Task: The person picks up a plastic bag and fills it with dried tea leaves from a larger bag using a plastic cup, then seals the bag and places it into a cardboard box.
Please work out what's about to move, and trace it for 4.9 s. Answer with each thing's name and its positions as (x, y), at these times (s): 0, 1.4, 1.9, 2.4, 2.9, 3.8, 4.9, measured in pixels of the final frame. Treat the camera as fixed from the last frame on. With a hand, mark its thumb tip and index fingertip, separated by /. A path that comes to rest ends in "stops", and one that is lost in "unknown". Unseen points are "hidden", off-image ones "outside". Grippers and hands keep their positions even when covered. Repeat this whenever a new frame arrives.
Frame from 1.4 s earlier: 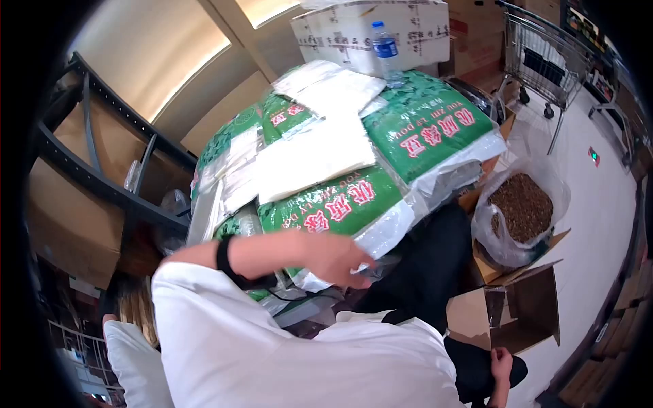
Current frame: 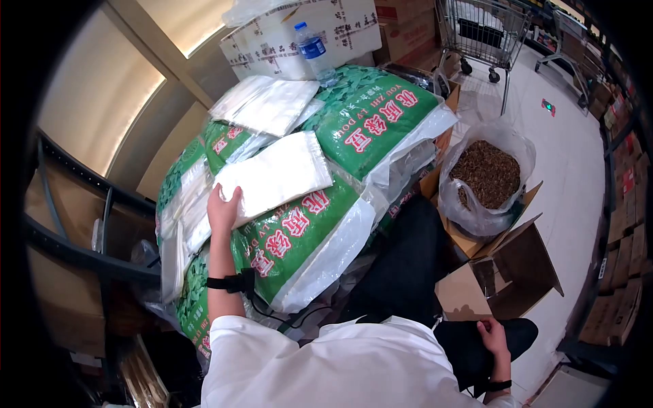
clear plastic bag: (273, 175) (491, 233) (466, 230) (463, 249) (464, 249) (450, 265) (446, 270)
small clear packet of tea leaves: (485, 277) (503, 274) (495, 268) stops
left hand: (238, 187)/(218, 182) (486, 216)/(486, 223) (472, 235)/(471, 233) (462, 259)/(455, 246) (467, 257)/(454, 245) (455, 253)/(469, 250) (457, 255)/(464, 252)
right hand: (479, 321)/(481, 319) (522, 286)/(522, 285) (477, 228)/(472, 241) (474, 241)/(463, 250) (478, 249)/(462, 255) (460, 252)/(452, 256) (454, 275)/(456, 271)

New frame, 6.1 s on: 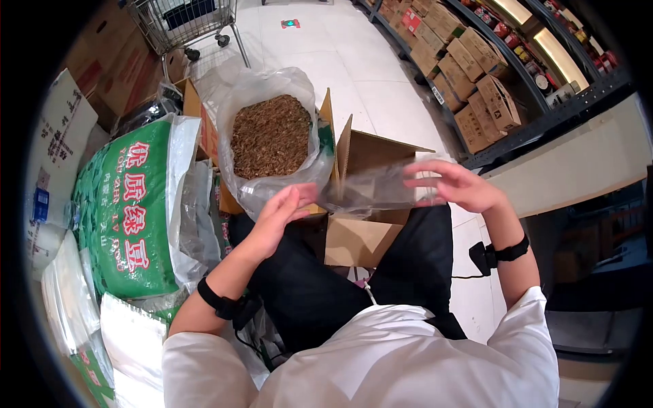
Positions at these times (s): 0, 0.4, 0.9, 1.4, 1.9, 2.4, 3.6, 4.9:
clear plastic bag: (375, 188) (367, 194) (361, 193) (361, 203) (362, 213) (357, 205) (358, 204) (362, 208)
left hand: (304, 191)/(315, 185) (315, 206)/(309, 190) (306, 196)/(297, 190) (307, 207)/(305, 202) (315, 216)/(315, 211) (312, 201)/(313, 188) (305, 201)/(316, 182) (308, 194)/(310, 205)
right hand: (432, 194)/(409, 181) (460, 177)/(412, 173) (441, 168)/(401, 171) (439, 174)/(399, 179) (443, 175)/(401, 185) (437, 170)/(396, 180) (445, 172)/(398, 180) (448, 177)/(402, 184)

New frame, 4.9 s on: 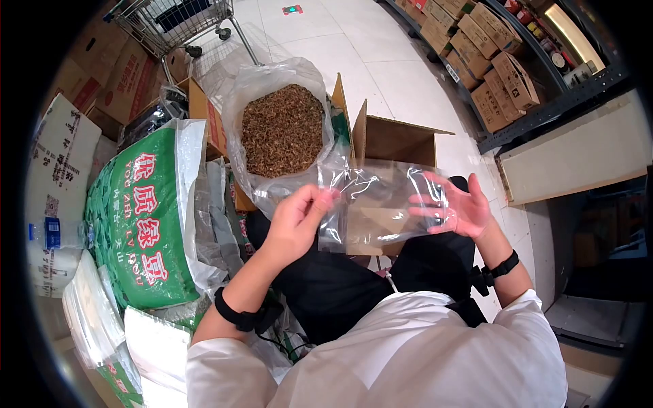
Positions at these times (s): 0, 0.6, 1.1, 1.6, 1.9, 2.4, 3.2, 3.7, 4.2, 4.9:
clear plastic bag: (383, 204) (395, 182) (380, 227) (322, 222) (283, 216) (236, 137) (263, 153) (258, 148) (278, 132) (277, 130)
left hand: (325, 194)/(327, 204) (331, 205)/(322, 201) (362, 282)/(358, 176) (337, 221)/(321, 164) (262, 213)/(270, 128) (263, 157)/(202, 109) (288, 168)/(231, 119) (285, 164)/(225, 111) (294, 115)/(262, 92) (296, 113)/(254, 90)
right hand: (472, 169)/(423, 175) (523, 152)/(450, 149) (444, 289)/(396, 240) (299, 161)/(310, 175) (280, 139)/(280, 115) (282, 151)/(269, 118) (284, 168)/(278, 147) (283, 138)/(279, 116) (287, 84)/(285, 70) (263, 97)/(267, 83)

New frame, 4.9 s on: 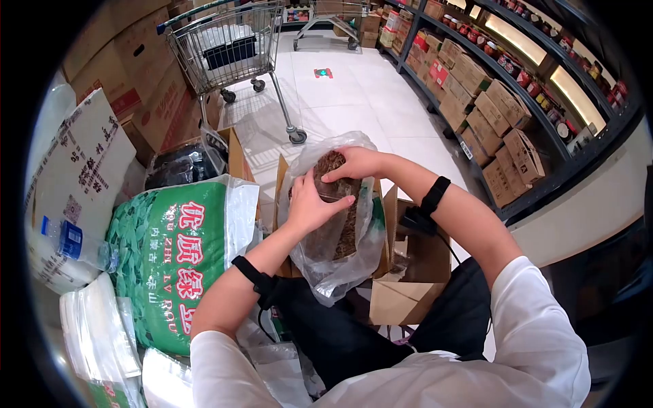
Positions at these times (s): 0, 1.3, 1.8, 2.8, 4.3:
clear plastic bag: (329, 209) (327, 202) (334, 194) (317, 189) (328, 202)
left hand: (350, 198)/(308, 166) (349, 193)/(310, 158) (349, 198)/(325, 155) (328, 177)/(300, 145) (340, 195)/(316, 150)
right hand: (325, 179)/(324, 162) (323, 148)/(333, 152) (332, 146)/(332, 164) (325, 220)/(330, 193) (342, 181)/(344, 169)

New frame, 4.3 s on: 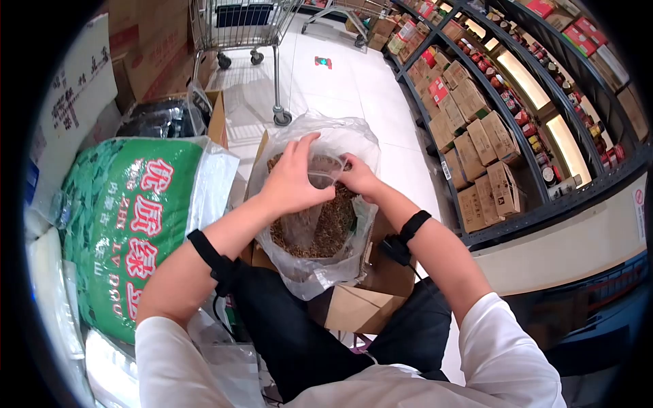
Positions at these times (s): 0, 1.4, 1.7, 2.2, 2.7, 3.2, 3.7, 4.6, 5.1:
clear plastic bag: (314, 192) (311, 195) (311, 197) (302, 210) (317, 188) (318, 184) (322, 194) (301, 174) (306, 181)
left hand: (330, 187)/(315, 132) (331, 195)/(298, 139) (327, 191)/(302, 136) (327, 194)/(295, 139) (330, 200)/(311, 133) (328, 200)/(309, 135) (332, 208)/(312, 137) (310, 164)/(277, 120) (317, 178)/(296, 124)
right hand: (328, 173)/(332, 160) (317, 141)/(319, 147) (325, 143)/(324, 154) (306, 173)/(307, 176) (344, 135)/(335, 136) (330, 146)/(329, 137) (324, 148)/(327, 140) (301, 219)/(313, 196) (306, 259)/(309, 225)

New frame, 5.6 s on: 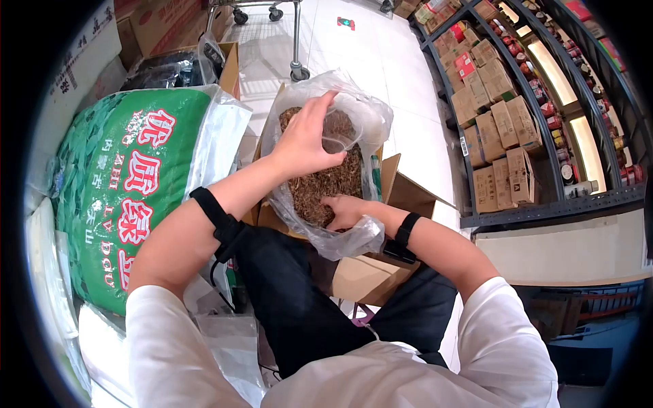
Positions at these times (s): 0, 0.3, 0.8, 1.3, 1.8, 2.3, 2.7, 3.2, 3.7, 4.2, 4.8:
left hand: (342, 148)/(334, 86) (348, 139)/(318, 78) (362, 155)/(326, 96) (360, 154)/(318, 92) (359, 155)/(318, 93) (358, 151)/(326, 84) (357, 165)/(328, 86) (340, 146)/(324, 80) (338, 141)/(313, 79) (340, 145)/(318, 83) (343, 150)/(324, 86)
right hand: (329, 230)/(320, 197) (343, 161)/(347, 134) (358, 96)/(359, 89) (342, 107)/(346, 88) (352, 89)/(340, 92) (367, 86)/(362, 100) (367, 89)/(331, 108) (345, 121)/(348, 130) (328, 181)/(339, 144) (327, 189)/(337, 160) (323, 211)/(325, 182)

